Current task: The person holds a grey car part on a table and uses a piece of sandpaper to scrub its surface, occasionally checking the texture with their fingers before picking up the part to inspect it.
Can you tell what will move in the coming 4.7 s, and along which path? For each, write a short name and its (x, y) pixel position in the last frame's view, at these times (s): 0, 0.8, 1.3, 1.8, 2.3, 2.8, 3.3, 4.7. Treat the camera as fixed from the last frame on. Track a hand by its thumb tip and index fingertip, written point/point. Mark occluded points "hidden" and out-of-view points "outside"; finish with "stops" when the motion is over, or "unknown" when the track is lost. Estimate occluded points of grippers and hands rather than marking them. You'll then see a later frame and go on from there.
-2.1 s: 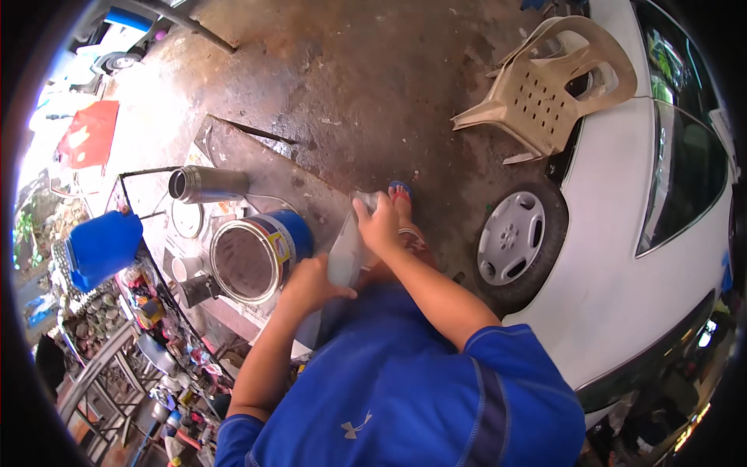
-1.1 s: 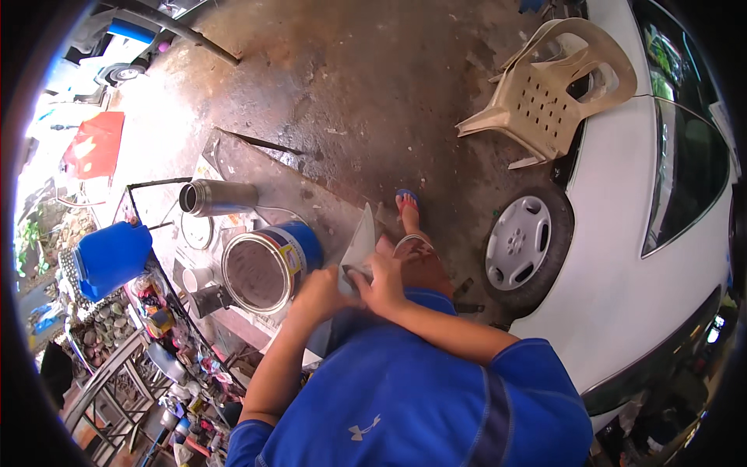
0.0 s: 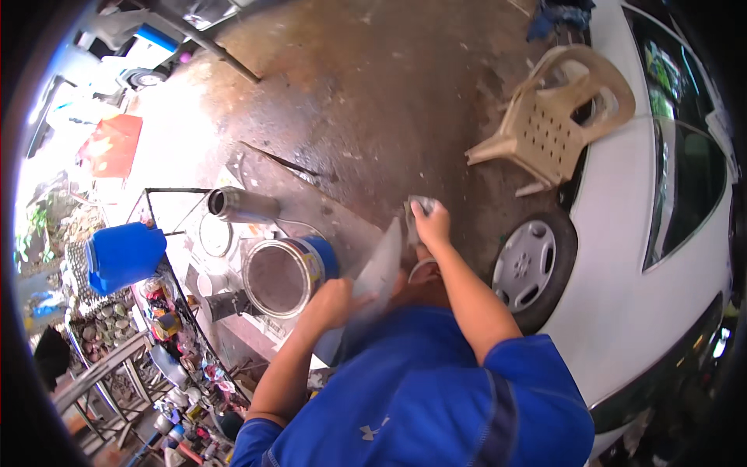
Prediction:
grey car part: (365, 290) (439, 196) (475, 169) (381, 201) (281, 359) (284, 338) (279, 335) hidden
piece of sandpaper: (418, 212) (473, 204) (504, 199) (476, 212) (320, 315) (262, 296) (263, 297) hidden
left hand: (375, 295)/(346, 295) (448, 200)/(425, 155) (458, 249)/(424, 233) (413, 285)/(364, 304) (325, 343)/(327, 371) (335, 309)/(330, 339) (334, 322)/(332, 335) outside
right hand: (412, 201)/(421, 202) (460, 198)/(448, 196) (503, 179)/(489, 185) (452, 197)/(426, 193) (323, 315)/(299, 315) (264, 296)/(251, 295) (415, 278)/(404, 268) outside/(546, 7)

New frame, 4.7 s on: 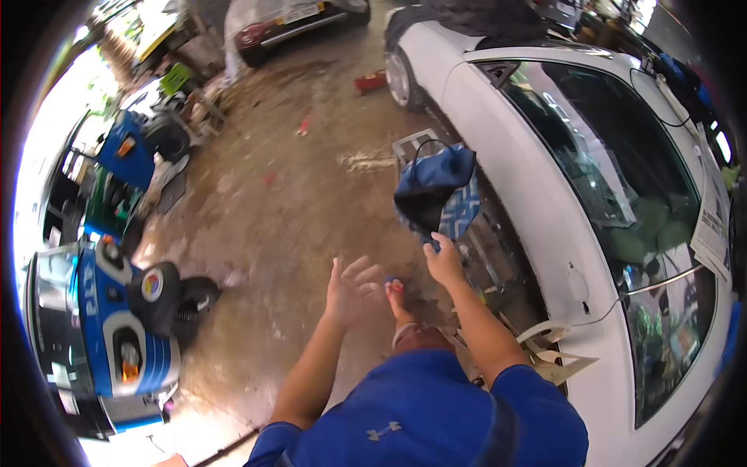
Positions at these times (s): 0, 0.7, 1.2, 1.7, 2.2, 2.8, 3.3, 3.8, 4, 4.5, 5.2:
left hand: (338, 260)/(366, 260) (478, 203)/(474, 217) (336, 74)/(342, 83) outside outside outside outside outside outside outside outside
right hand: (427, 244)/(435, 237) (474, 202)/(468, 202) (443, 112)/(453, 116) outside outside outside outside outside outside outside outside

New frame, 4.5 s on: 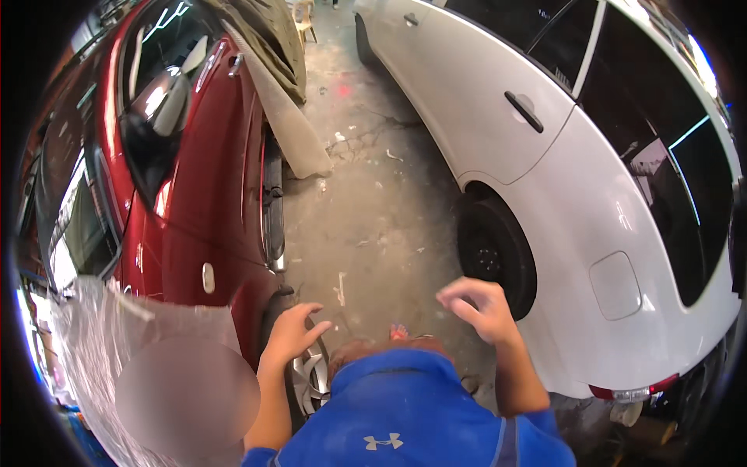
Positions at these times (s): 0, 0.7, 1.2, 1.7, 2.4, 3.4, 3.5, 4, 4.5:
left hand: (327, 326)/(318, 308) (326, 141)/(321, 133) (326, 131)/(318, 132) (334, 74)/(330, 74) (372, 69)/(370, 71) (320, 62)/(314, 67) (314, 54)/(310, 59) (316, 24)/(314, 27) (286, 21)/(284, 22)
right hand: (453, 305)/(445, 300) (319, 46)/(329, 47) (386, 10)/(382, 18) (429, 152)/(435, 160) (446, 53)/(451, 59) (387, 23)/(391, 27) (373, 20)/(377, 24) (347, 17)/(350, 21) (360, 22)/(361, 24)

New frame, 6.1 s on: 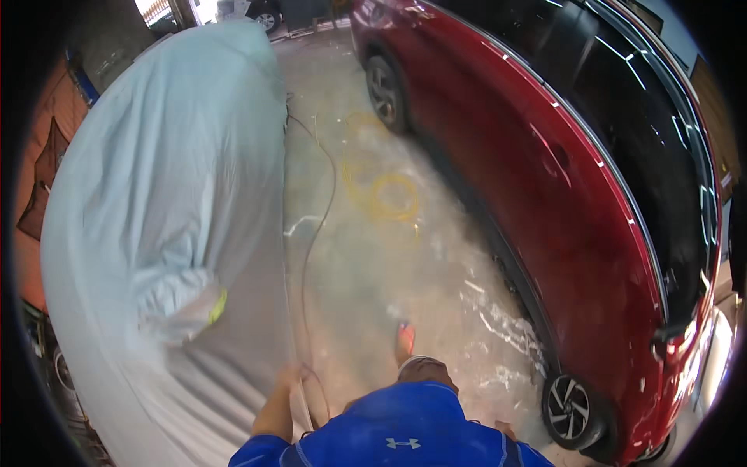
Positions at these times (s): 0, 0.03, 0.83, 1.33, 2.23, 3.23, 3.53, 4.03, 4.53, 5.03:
left hand: (305, 373)/(303, 371) (297, 374)/(294, 372) (261, 236)/(253, 238) (329, 150)/(330, 151) (268, 112)/(266, 115) (282, 72)/(281, 78) (286, 67)/(284, 72) (328, 28)/(327, 31) (329, 37)/(326, 41) (335, 33)/(332, 35)
right hand: (487, 425)/(489, 420) (481, 422)/(481, 416) (433, 222)/(437, 227) (431, 205)/(436, 212) (357, 86)/(360, 90) (339, 44)/(341, 47) (363, 53)/(366, 56) (367, 48)/(368, 51) (391, 47)/(390, 48) (389, 21)/(391, 23)

